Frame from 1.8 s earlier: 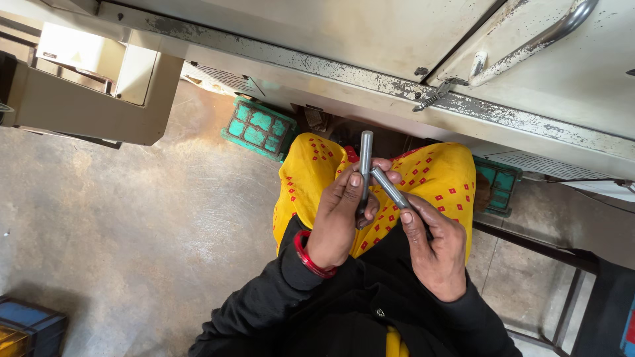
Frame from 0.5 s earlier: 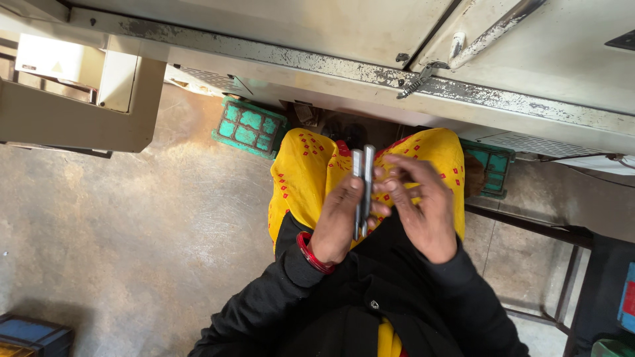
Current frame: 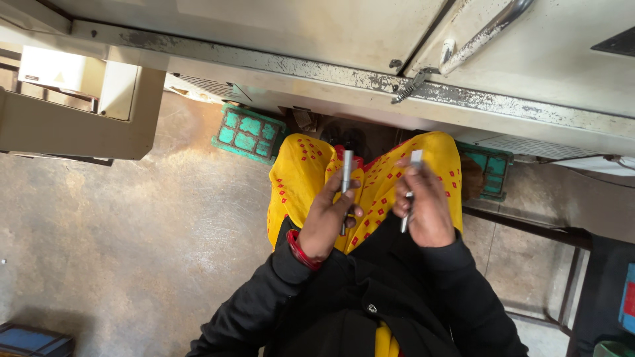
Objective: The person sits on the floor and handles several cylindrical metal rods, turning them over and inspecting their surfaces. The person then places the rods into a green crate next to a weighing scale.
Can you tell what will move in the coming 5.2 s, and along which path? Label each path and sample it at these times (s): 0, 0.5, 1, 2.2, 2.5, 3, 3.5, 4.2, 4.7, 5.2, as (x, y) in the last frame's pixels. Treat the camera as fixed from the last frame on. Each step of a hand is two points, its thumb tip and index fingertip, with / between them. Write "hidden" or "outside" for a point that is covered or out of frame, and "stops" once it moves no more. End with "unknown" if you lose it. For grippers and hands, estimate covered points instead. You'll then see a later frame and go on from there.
cylindrical steel rod: (345, 191) (359, 176) (350, 176) (346, 181) (347, 181) (344, 178) (341, 177) (359, 188) (386, 202) (382, 200)
cylindrical steel rod: (411, 190) (388, 180) (377, 200) (407, 195) (381, 208) (376, 207) (368, 206) (418, 188) (412, 186) (409, 184)
left hand: (352, 190)/(354, 167) (355, 186)/(365, 184) (344, 182)/(363, 181) (333, 177)/(359, 178) (333, 181)/(357, 175) (333, 180)/(362, 177) (330, 182)/(361, 181) (360, 195)/(372, 191) (375, 203)/(382, 202) (368, 203)/(379, 196)
right hand: (410, 164)/(398, 164) (385, 187)/(382, 156) (377, 213)/(375, 182) (404, 211)/(404, 169) (380, 225)/(379, 187) (374, 224)/(373, 189) (367, 224)/(369, 191) (408, 189)/(406, 172) (393, 198)/(394, 187) (403, 189)/(395, 174)

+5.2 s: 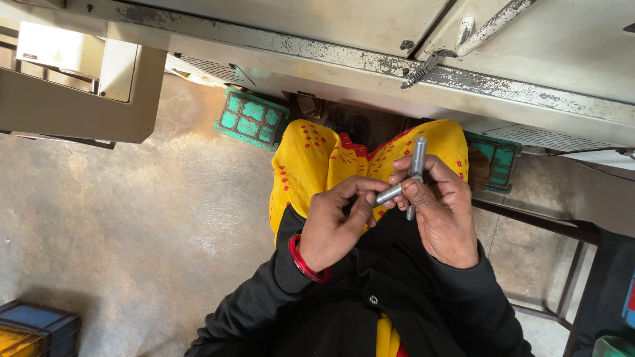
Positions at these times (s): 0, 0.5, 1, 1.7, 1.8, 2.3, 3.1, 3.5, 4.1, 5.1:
cylindrical steel rod: (387, 194) (384, 197) (364, 180) (354, 178) (354, 177) (355, 176) (375, 192) (372, 191) (372, 192) (392, 197)
cylindrical steel rod: (416, 178) (412, 179) (427, 171) (387, 199) (387, 200) (382, 200) (390, 203) (386, 202) (394, 198) (435, 182)
left hand: (373, 197)/(384, 191) (372, 187)/(385, 193) (377, 194)/(376, 187) (343, 173)/(378, 172) (343, 174)/(379, 175) (347, 180)/(379, 184) (367, 203)/(392, 195) (363, 201)/(392, 193) (355, 194)/(395, 187) (373, 197)/(390, 187)
right hand: (409, 184)/(401, 168) (407, 184)/(398, 162) (428, 168)/(437, 162) (398, 216)/(391, 189) (399, 217)/(392, 189) (395, 218)/(388, 194) (392, 215)/(390, 196) (391, 214)/(387, 193) (394, 208)/(392, 184) (414, 192)/(410, 179)

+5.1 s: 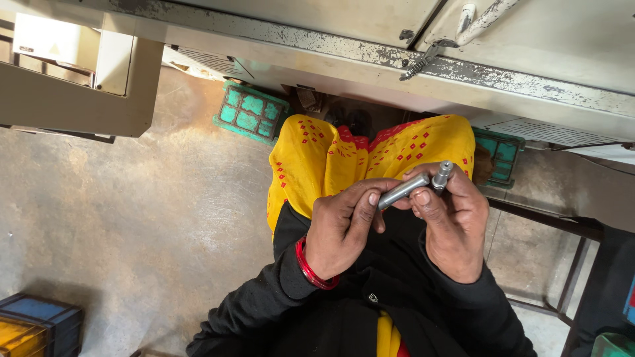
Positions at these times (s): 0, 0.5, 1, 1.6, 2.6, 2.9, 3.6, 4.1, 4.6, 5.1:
cylindrical steel rod: (396, 193) (402, 193) (400, 191) (395, 195) (357, 172) (357, 172) (360, 183) (354, 185) (364, 181) (372, 160)
cylindrical steel rod: (440, 179) (447, 181) (446, 180) (438, 182) (383, 193) (377, 194) (399, 207) (372, 192) (377, 189) (383, 175)
left hand: (376, 194)/(394, 183) (381, 197)/(384, 187) (382, 198)/(380, 179) (379, 191)/(383, 196) (347, 173)/(376, 167) (349, 179)/(377, 179) (349, 184)/(379, 178) (354, 177)/(375, 179) (374, 185)/(389, 175) (363, 179)/(366, 149)
right hand: (419, 189)/(415, 175) (429, 190)/(419, 177) (435, 189)/(421, 174) (424, 194)/(413, 178) (386, 211)/(387, 185) (382, 212)/(382, 190) (404, 198)/(395, 179) (361, 240)/(353, 230) (370, 215)/(365, 205) (377, 195)/(371, 201)

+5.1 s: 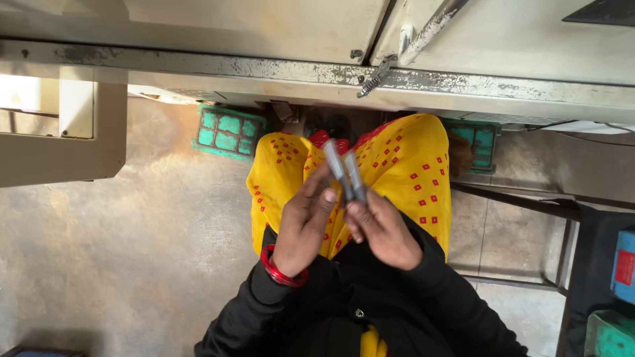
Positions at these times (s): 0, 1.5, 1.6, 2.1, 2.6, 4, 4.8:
cylindrical steel rod: (340, 174) (330, 197) (331, 197) (329, 196) (385, 188) (403, 187) (392, 189)
cylindrical steel rod: (357, 185) (340, 189) (341, 190) (338, 190) (496, 198) outside outside
left hand: (333, 193)/(335, 164) (307, 178)/(325, 172) (309, 178)/(330, 173) (307, 177)/(327, 172) (381, 179)/(394, 167) (402, 173)/(413, 166) (392, 175)/(402, 168)
right hand: (353, 206)/(349, 212) (346, 235)/(358, 188) (346, 235)/(358, 190) (348, 239)/(354, 192) (464, 217)/(464, 204) outside outside

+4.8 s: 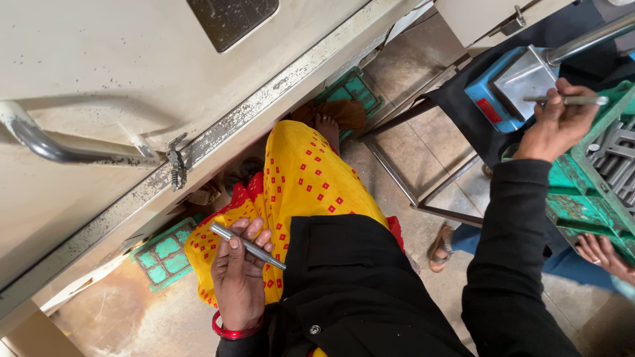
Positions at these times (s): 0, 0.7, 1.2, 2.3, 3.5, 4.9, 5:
cylindrical steel rod: (248, 246) (247, 248) (251, 244) (262, 244) (243, 250) (234, 254) (236, 255)
cylindrical steel rod: (566, 100) (562, 90) (565, 90) (580, 76) (423, 108) (550, 85) (552, 91)
left hand: (234, 240)/(243, 223) (234, 242)/(243, 224) (237, 238)/(248, 222) (248, 237)/(258, 221) (226, 243)/(238, 227) (216, 242)/(229, 231) (218, 240)/(230, 231)
right hand: (557, 102)/(570, 96) (528, 100)/(538, 95) (528, 102)/(535, 97) (544, 85)/(548, 84) (410, 126)/(405, 127) (533, 102)/(540, 90) (533, 107)/(538, 98)

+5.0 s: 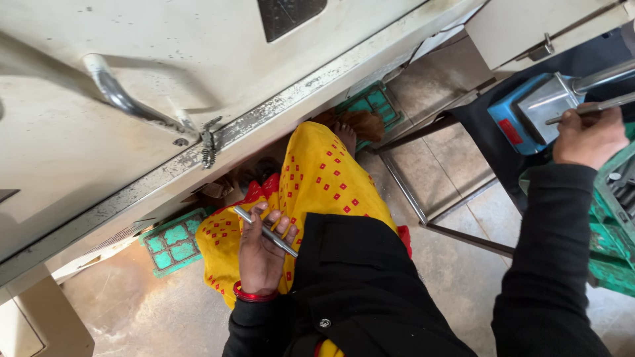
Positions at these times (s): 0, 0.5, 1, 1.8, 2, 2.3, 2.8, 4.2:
cylindrical steel rod: (266, 232) (271, 229) (271, 231) (273, 230) (274, 229) (273, 229) (276, 226) outside
cylindrical steel rod: (593, 108) (586, 115) (589, 116) (606, 101) (607, 101) (610, 102) (517, 133) outside
left hand: (251, 215)/(263, 208) (257, 213)/(268, 207) (257, 214)/(268, 208) (258, 214)/(269, 208) (259, 213)/(269, 207) (260, 213)/(270, 207) (265, 209)/(275, 202) (342, 199)/(356, 193)
right hand: (572, 122)/(578, 114) (555, 128)/(567, 126) (557, 122)/(565, 123) (575, 107)/(577, 105) (577, 107)/(580, 106) (571, 112)/(584, 111) (515, 127)/(511, 128) outside

